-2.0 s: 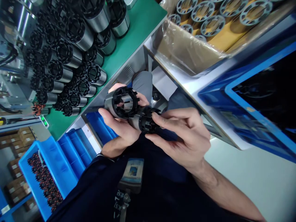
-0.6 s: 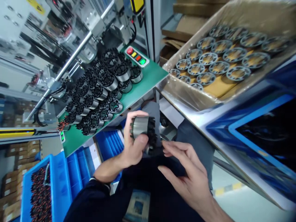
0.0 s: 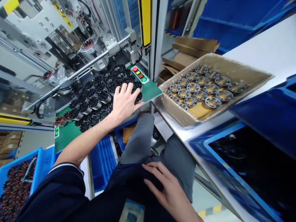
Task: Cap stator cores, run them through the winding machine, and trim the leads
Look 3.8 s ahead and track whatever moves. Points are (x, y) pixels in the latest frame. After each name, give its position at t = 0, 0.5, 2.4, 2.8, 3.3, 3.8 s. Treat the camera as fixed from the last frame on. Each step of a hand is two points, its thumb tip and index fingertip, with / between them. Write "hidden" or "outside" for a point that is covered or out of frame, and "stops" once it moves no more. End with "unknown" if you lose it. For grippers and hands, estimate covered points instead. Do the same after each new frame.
black-capped stator core: (136, 94) (135, 100) (135, 100) (135, 100) hidden hidden
black-capped stator core: (131, 120) (125, 107) (125, 107) (125, 107) hidden hidden
light blue wire cutters: (29, 171) (29, 171) hidden (105, 139) (134, 87) (130, 88)
left hand: (143, 103)/(139, 91) (122, 140)/(118, 132) unknown
right hand: (147, 178)/(141, 166) (140, 175)/(134, 164) (135, 113)/(137, 108) (90, 158)/(97, 133) (124, 90)/(127, 87) (123, 90)/(127, 91)

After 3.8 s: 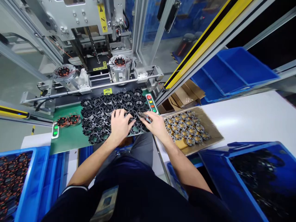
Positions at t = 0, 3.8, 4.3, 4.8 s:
light blue wire cutters: (146, 117) (75, 66) (108, 91) (126, 103)
right hand: (140, 118)/(142, 118) (73, 73)/(73, 67) (108, 99)/(94, 85) (125, 108)/(121, 102)

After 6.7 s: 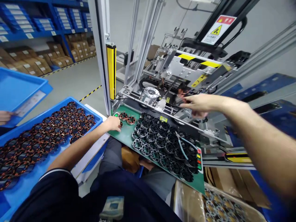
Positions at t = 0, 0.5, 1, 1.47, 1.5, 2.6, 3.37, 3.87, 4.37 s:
copper-wound stator: (182, 99) (125, 126) (128, 124) stops
black-capped stator core: hidden hidden (139, 131) (140, 131) (140, 131) (150, 145) (149, 145) (148, 144) (141, 149)
black-capped stator core: hidden hidden hidden (160, 142) (159, 142) (170, 154) (168, 150) (168, 144) (202, 104)
left hand: (120, 130)/(118, 126) (117, 128)/(120, 121) (114, 148)/(114, 145) (143, 137)/(143, 132) (143, 137)/(143, 132) (156, 160)/(150, 152) (154, 154)/(145, 151) (151, 150)/(143, 150) (143, 153)/(138, 156)
right hand: (179, 103)/(183, 103) (125, 134)/(127, 130) (176, 147)/(174, 143) (156, 146)/(155, 140) (154, 144)/(153, 138) (173, 163)/(168, 143) (172, 149)/(163, 141) (172, 145)/(164, 136) (192, 108)/(201, 99)

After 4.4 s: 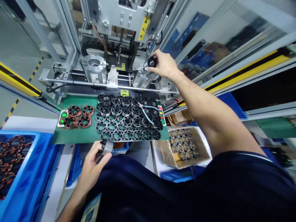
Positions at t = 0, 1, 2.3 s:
black-capped stator core: (106, 147) (93, 154) (99, 67)
black-capped stator core: (152, 62) (151, 69) hidden
left hand: (110, 151)/(107, 155) (95, 170)/(88, 144) (80, 133)/(81, 141)
right hand: (145, 71)/(150, 57) (142, 81)/(147, 64) (93, 81)/(91, 64)

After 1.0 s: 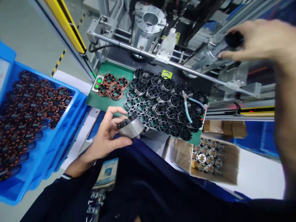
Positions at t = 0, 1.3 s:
black-capped stator core: (131, 127) (164, 16)
left hand: (132, 143)/(124, 115) (109, 102)/(108, 109)
right hand: (204, 59)/(228, 31) (147, 40)/(152, 11)

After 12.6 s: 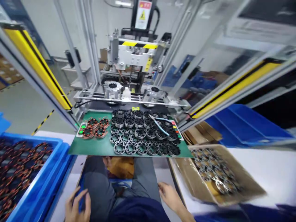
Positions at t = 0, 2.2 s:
copper-wound stator: (88, 133) (122, 197)
right hand: (154, 184)/(158, 185) (137, 196)/(136, 182)

